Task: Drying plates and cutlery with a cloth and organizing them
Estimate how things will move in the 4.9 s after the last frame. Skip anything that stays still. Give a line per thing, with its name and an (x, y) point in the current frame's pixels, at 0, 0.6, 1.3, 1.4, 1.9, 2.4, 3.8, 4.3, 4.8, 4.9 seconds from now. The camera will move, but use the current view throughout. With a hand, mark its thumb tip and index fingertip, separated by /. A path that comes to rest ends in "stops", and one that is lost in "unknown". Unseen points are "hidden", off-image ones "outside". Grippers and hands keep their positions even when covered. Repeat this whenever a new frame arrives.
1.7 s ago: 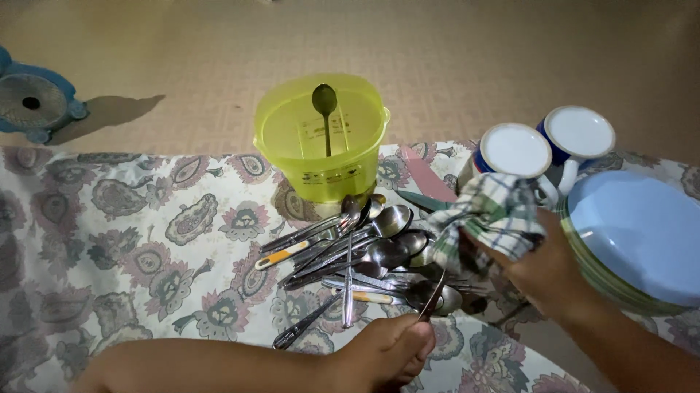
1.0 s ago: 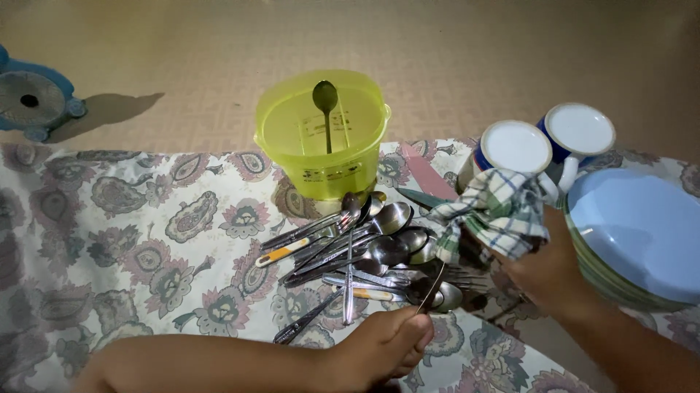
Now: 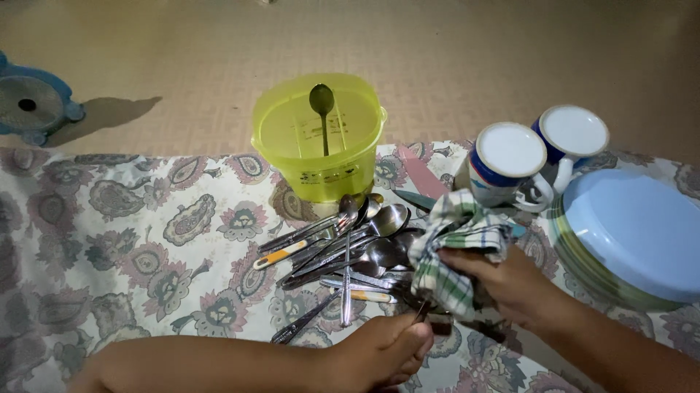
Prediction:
green and white checked cloth: (457, 246) (491, 213) (494, 226) (472, 233) (501, 229) (478, 235) (495, 212) (442, 298) (454, 316) (450, 311)
large steel spoon: (423, 309) (436, 287) (434, 296) (431, 302) (436, 298) (431, 303) (437, 283) (439, 253) (426, 279) (424, 280)
left hand: (425, 329)/(417, 354) (423, 325)/(417, 352) (423, 326)/(416, 351) (424, 331)/(418, 357) (424, 328)/(418, 353) (424, 329)/(418, 353) (424, 323)/(421, 348) (424, 348)/(435, 360) (414, 299)/(403, 265) (407, 298)/(393, 267)
right hand: (448, 254)/(441, 242) (480, 242)/(488, 217) (481, 259)/(498, 220) (464, 256)/(473, 235) (467, 253)/(468, 236) (457, 254)/(455, 246) (478, 241)/(487, 222) (438, 298)/(429, 287) (442, 323)/(437, 294) (440, 328)/(438, 304)

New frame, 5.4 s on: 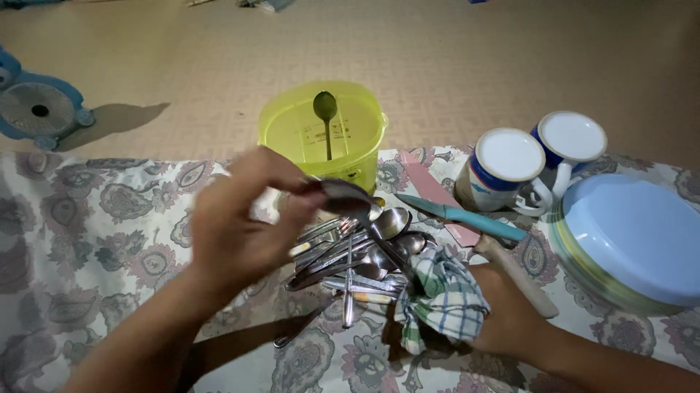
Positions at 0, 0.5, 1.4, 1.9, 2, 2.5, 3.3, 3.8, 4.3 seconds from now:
green and white checked cloth: (443, 298) (448, 305) (465, 276) (463, 273) (464, 274) (461, 269) stops
large steel spoon: (366, 224) (275, 119) (335, 159) (335, 159) (335, 159) (335, 159) (331, 150) (317, 122) (319, 122)
steel tablespoon: hidden hidden hidden hidden (334, 240) (334, 240) (334, 240) (334, 240) (355, 232)
left hand: (309, 192)/(296, 189) (223, 115)/(204, 119) (358, 237)/(348, 225) (323, 245)/(314, 245) (316, 246)/(313, 242) (334, 256)/(328, 254) (340, 198)/(321, 180) (330, 182)/(324, 138) (338, 248)/(329, 238)
right hand: (443, 324)/(445, 311) (440, 332)/(428, 297) (457, 298)/(464, 281) (468, 290)/(489, 269) (468, 290)/(487, 271) (458, 292)/(478, 262) (475, 261)/(479, 248) (469, 257)/(467, 249) (480, 229)/(469, 225)

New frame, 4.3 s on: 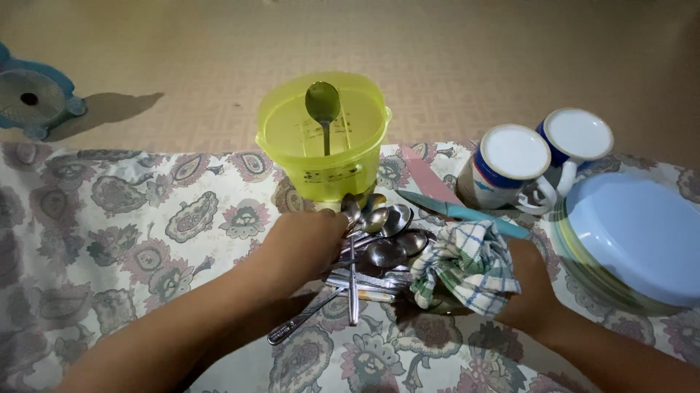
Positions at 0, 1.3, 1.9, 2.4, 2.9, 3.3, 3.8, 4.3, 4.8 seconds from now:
green and white checked cloth: (465, 265) (438, 244) (425, 266) (460, 241) (470, 239) (445, 259) (477, 242) (466, 245) (448, 260)
steel tablespoon: (359, 231) hidden hidden (420, 302) (421, 295) (423, 296) (425, 296) (421, 301) (428, 290)
left hand: (341, 247)/(332, 237) (412, 311)/(415, 312) (413, 319)/(430, 307) (421, 322)/(433, 338) (417, 315)/(427, 336) (419, 324)/(429, 340) stops
right hand: (485, 230)/(473, 225) (433, 274)/(426, 249) (422, 285)/(419, 261) (452, 258)/(458, 235) (471, 262)/(477, 238) (440, 270)/(433, 251) (463, 263)/(463, 245) (458, 264)/(455, 247) (441, 269)/(438, 249)

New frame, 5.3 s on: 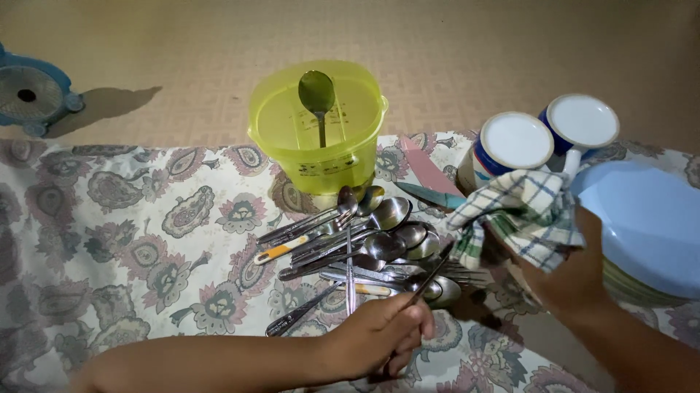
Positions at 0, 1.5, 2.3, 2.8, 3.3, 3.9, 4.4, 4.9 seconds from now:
green and white checked cloth: (520, 216) (442, 275) (435, 284) (458, 269) (447, 293) stops
steel tablespoon: (433, 272) (458, 221) (440, 219) (451, 192) (446, 211) (420, 201) (258, 61) (325, 116)
left hand: (418, 314)/(424, 338) (424, 323)/(423, 358) (428, 337)/(428, 366) (425, 381)/(424, 363) (445, 209)/(428, 204) (400, 150)/(392, 157) (155, 26)/(173, 9) (327, 90)/(307, 89)
right hand: (467, 244)/(466, 236) (435, 290)/(436, 255) (428, 287)/(419, 260) (453, 260)/(445, 244) (439, 283)/(443, 240) (445, 301)/(461, 259) (458, 317)/(445, 284) (452, 313)/(447, 273)

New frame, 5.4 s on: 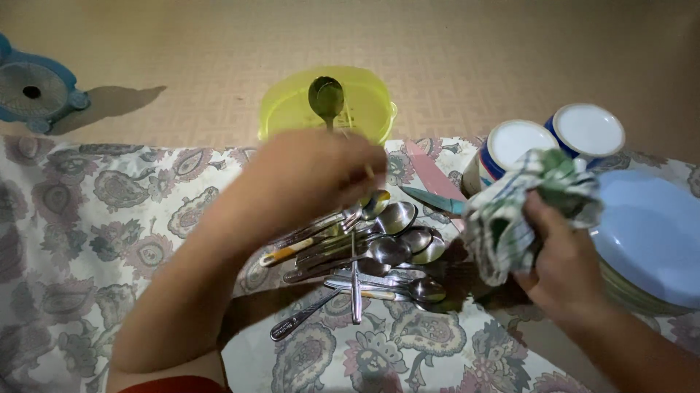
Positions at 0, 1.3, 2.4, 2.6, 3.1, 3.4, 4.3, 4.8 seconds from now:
green and white checked cloth: (525, 207) (513, 211) (432, 255) (461, 239) (455, 238) (452, 231) (468, 220) (453, 245)
steel spoon: (392, 288) (419, 294) (422, 305) (423, 307) (422, 303) (412, 298) (416, 292) (423, 318)
left hand: (373, 168)/(364, 160) (386, 294)/(386, 287) (416, 306)/(427, 291) (418, 323)/(428, 341) (421, 325)/(428, 357) (415, 316)/(426, 347) (415, 312)/(424, 340) (423, 334)/(431, 364)
right hand: (534, 200)/(510, 198) (520, 200)/(497, 191) (425, 273)/(425, 247) (447, 253)/(449, 241) (449, 242)/(454, 223) (444, 248)/(444, 222) (455, 245)/(460, 216) (443, 251)/(439, 231)

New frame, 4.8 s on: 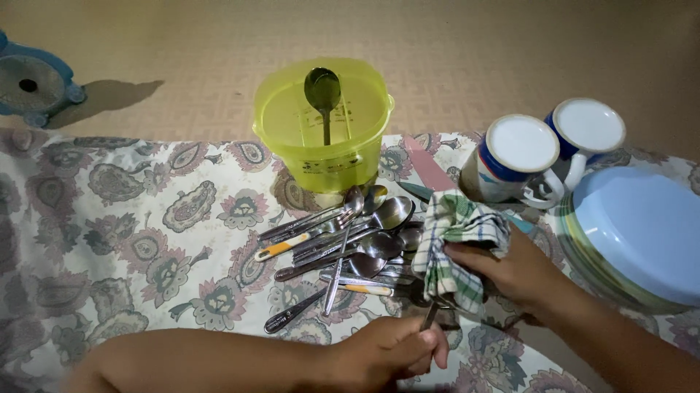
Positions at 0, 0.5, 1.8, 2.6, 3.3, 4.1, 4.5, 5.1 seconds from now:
green and white checked cloth: (459, 242) (481, 217) (476, 228) (483, 229) (435, 301) (469, 242) (460, 265) (448, 266)
steel spoon: (431, 314) (433, 289) (430, 299) (433, 302) (423, 266) (456, 204) (441, 219) (259, 68)
left hand: (430, 332)/(438, 361) (425, 316)/(432, 344) (429, 321)/(437, 348) (430, 322)/(436, 352) (428, 355)/(433, 368) outside (439, 237)/(428, 199) (185, 22)/(185, 5)
right hand: (450, 248)/(445, 228) (471, 237)/(477, 208) (464, 247)/(467, 223) (471, 256)/(469, 224) (431, 310)/(419, 280) (458, 244)/(451, 239) (455, 288)/(451, 255) (452, 293)/(440, 266)

